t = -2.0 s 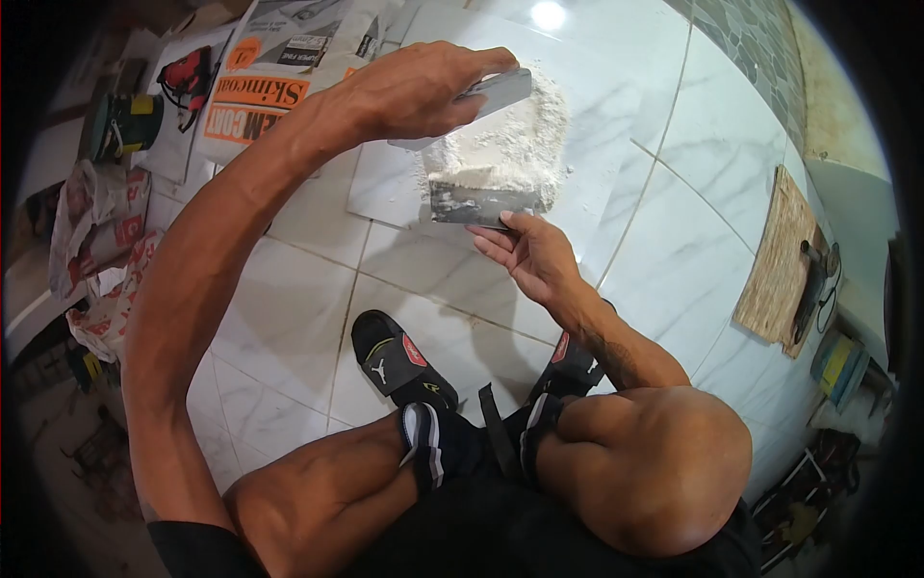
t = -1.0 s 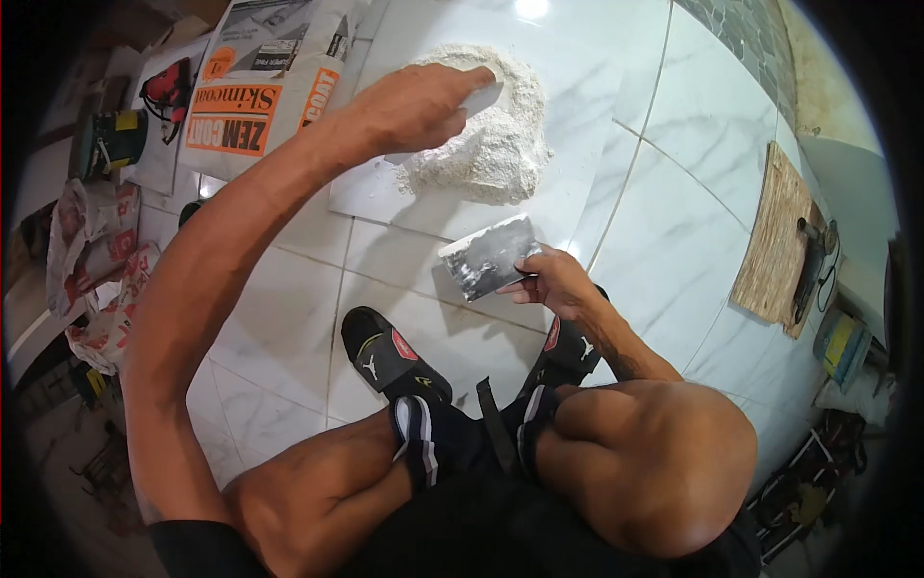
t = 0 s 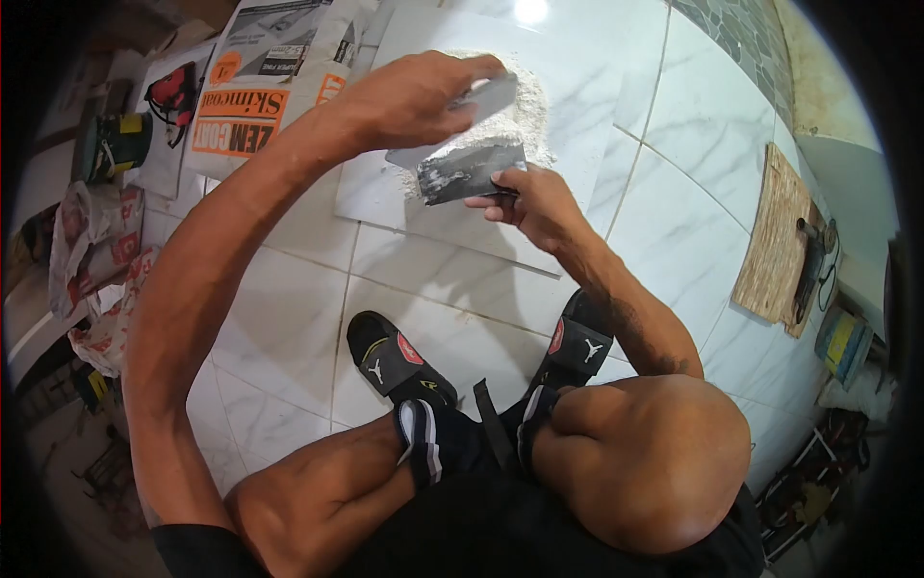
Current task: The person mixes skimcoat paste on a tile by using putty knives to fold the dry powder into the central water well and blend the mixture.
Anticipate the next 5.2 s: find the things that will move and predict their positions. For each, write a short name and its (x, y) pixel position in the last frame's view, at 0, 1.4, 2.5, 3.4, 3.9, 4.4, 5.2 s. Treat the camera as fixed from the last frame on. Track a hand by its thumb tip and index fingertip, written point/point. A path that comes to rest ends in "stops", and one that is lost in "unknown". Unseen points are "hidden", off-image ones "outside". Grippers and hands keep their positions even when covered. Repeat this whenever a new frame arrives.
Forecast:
wide paste-coated putty knife: (462, 116) (460, 121) (478, 121) (464, 132) (461, 127) (445, 113) (482, 96)
small steel putty knife: (471, 172) (467, 200) (569, 213) (567, 195) (544, 199) (521, 179) (520, 157)
left hand: (468, 111)/(492, 74) (463, 116)/(486, 82) (475, 121)/(495, 88) (469, 121)/(484, 88) (465, 115)/(481, 80) (452, 97)/(461, 66) (473, 107)/(483, 74)
right hand: (499, 175)/(486, 173) (492, 202)/(483, 204) (587, 207)/(587, 217) (576, 177)/(574, 179) (565, 182)/(557, 181) (541, 162)/(538, 163) (547, 139)/(548, 148)

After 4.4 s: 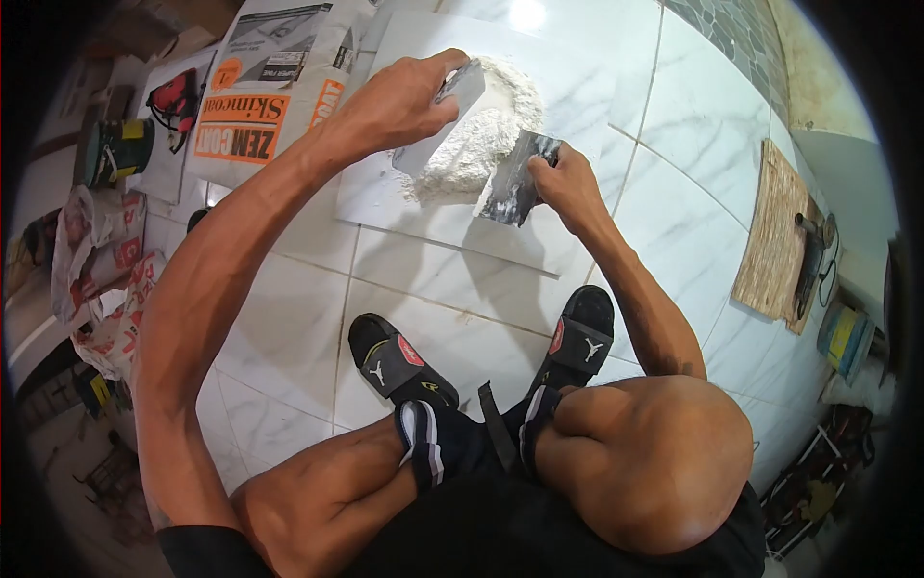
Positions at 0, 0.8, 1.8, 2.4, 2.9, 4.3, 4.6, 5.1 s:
wide paste-coated putty knife: (442, 116) (477, 98) (443, 114) (455, 107) (489, 90) (237, 281) (246, 305) (252, 303)
small steel putty knife: (518, 179) (515, 157) (520, 210) (509, 160) (500, 129) (328, 160) (354, 175) (368, 147)
left hand: (448, 100)/(457, 69) (468, 109)/(478, 77) (450, 93)/(451, 60) (462, 92)/(468, 58) (485, 97)/(492, 62) (201, 292)/(198, 274) (214, 314)/(215, 299) (223, 313)/(221, 294)
right hand: (537, 162)/(535, 163) (542, 139)/(543, 148) (542, 207)/(540, 199) (530, 150)/(525, 149) (512, 115)/(511, 114) (344, 212)/(338, 201) (378, 225)/(359, 214) (390, 200)/(379, 195)

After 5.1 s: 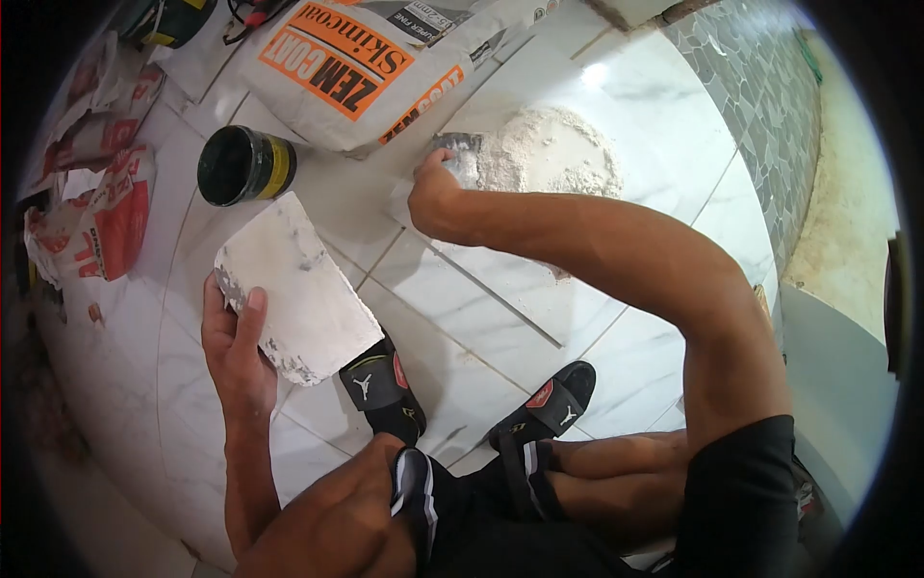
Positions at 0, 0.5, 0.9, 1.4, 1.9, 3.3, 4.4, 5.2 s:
wide paste-coated putty knife: (296, 289) (306, 288) (325, 285) (358, 256) (269, 267) (295, 265) (268, 281) (283, 258)
small steel putty knife: (456, 156) (484, 100) (525, 127) (577, 117) (446, 243) (513, 205) (462, 150) (527, 132)
left hand: (255, 290)/(249, 258) (266, 287)/(252, 249) (282, 283)/(269, 242) (313, 247)/(301, 198) (218, 269)/(207, 231) (246, 263)/(235, 218) (220, 281)/(205, 242) (229, 256)/(219, 214)
right hand: (456, 221)/(442, 208) (485, 149)/(476, 150) (547, 110)/(528, 109) (615, 114)/(589, 95) (437, 306)/(431, 287) (555, 263)/(555, 258) (446, 207)/(436, 200) (549, 108)/(530, 101)

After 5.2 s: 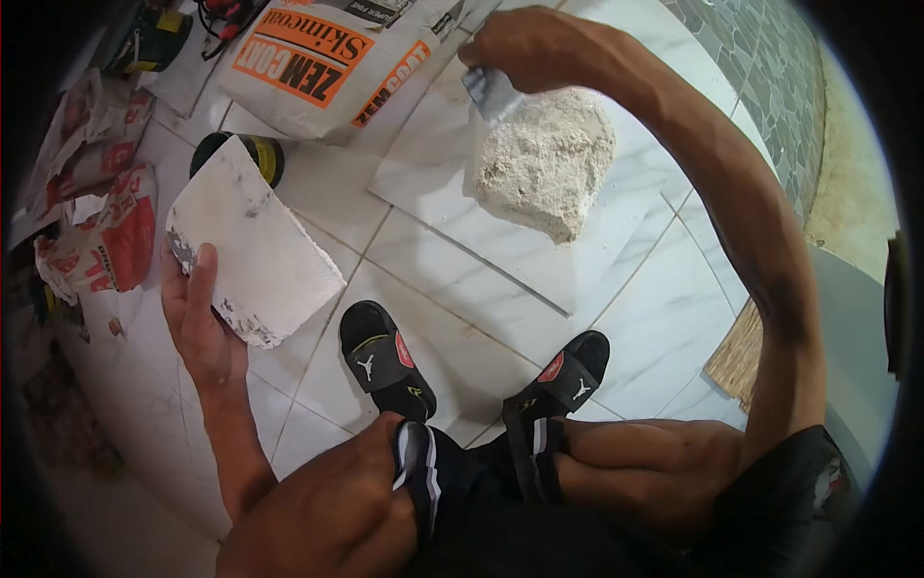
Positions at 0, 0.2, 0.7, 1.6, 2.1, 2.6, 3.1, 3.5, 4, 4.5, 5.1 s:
wide paste-coated putty knife: (254, 243) (250, 254) (246, 273) (260, 259) (274, 256) (282, 242) (260, 276) (265, 258) (269, 271) (259, 272) (257, 278)
small steel putty knife: (491, 91) (448, 66) (452, 77) (624, 68) (607, 83) (593, 70) (534, 48) (528, 61) (474, 42) (487, 72) (417, 120)
left hand: (201, 246)/(196, 212) (200, 255)/(193, 226) (199, 276)/(199, 246) (211, 262)/(204, 229) (224, 257)/(221, 221) (233, 242)/(231, 204) (214, 276)/(212, 249) (220, 260)/(218, 228) (223, 276)/(217, 236) (213, 276)/(211, 242) (207, 284)/(205, 247)
right hand: (508, 63)/(489, 60) (460, 41)/(454, 39) (470, 56)/(438, 61) (629, 47)/(624, 39) (614, 70)/(611, 66) (604, 54)/(587, 42) (525, 29)/(509, 23) (552, 44)/(538, 41) (494, 29)/(471, 29) (507, 61)/(493, 61) (422, 181)/(422, 178)

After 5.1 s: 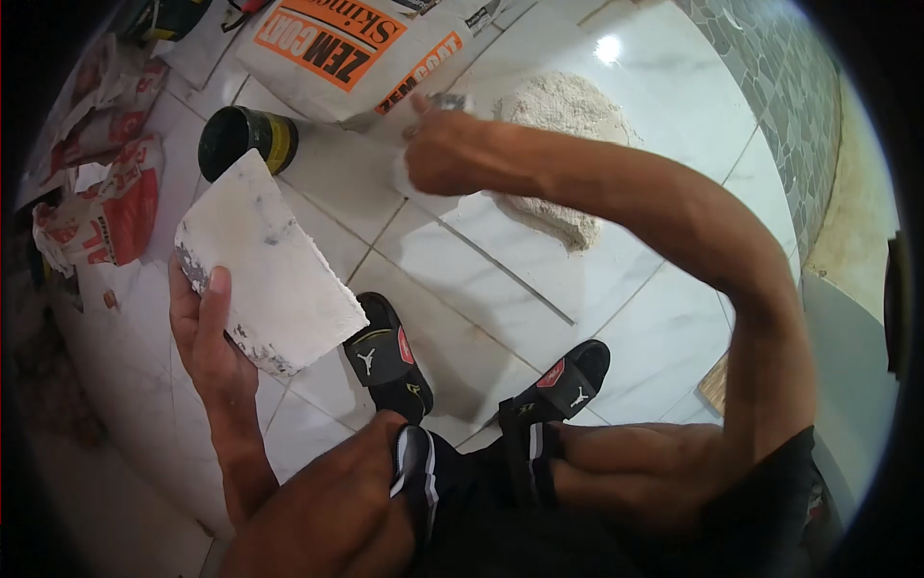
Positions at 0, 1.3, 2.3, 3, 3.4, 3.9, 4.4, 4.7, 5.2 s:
wide paste-coated putty knife: (269, 266) (288, 249) (383, 194) (382, 197) (401, 173) (391, 183) (386, 189) stops
small steel putty knife: (445, 113) (588, 148) (549, 264) (547, 247) (570, 232) (521, 260) (504, 225) (522, 230) (569, 204)
left hand: (215, 269)/(213, 227) (228, 249)/(225, 198) (337, 172)/(335, 129) (335, 175)/(331, 130) (358, 146)/(349, 102) (349, 157)/(342, 119) (345, 165)/(338, 126) (341, 166)/(336, 124) (336, 162)/(330, 113)
right hand: (445, 176)/(444, 173) (620, 152)/(600, 147) (555, 286)/(554, 279) (561, 270)/(553, 270) (593, 254)/(576, 253) (530, 282)/(522, 285) (509, 251)/(498, 248) (533, 255)/(522, 256) (606, 230)/(584, 222)

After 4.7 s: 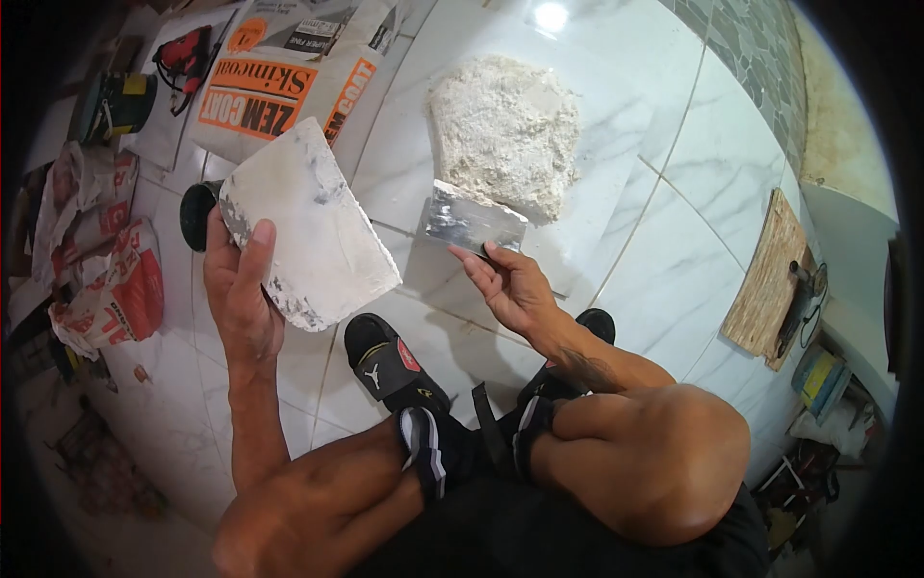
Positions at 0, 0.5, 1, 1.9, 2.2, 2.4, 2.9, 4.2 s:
small steel putty knife: (474, 221) (510, 183) (548, 139) (626, 114) (622, 101) (596, 82) (536, 81) (531, 106)
right hand: (490, 242)/(482, 245) (551, 198)/(531, 195) (591, 135)/(576, 140) (635, 92)/(641, 102) (618, 77)/(620, 80) (590, 59)/(594, 53) (563, 79)/(552, 67) (561, 127)/(546, 111)

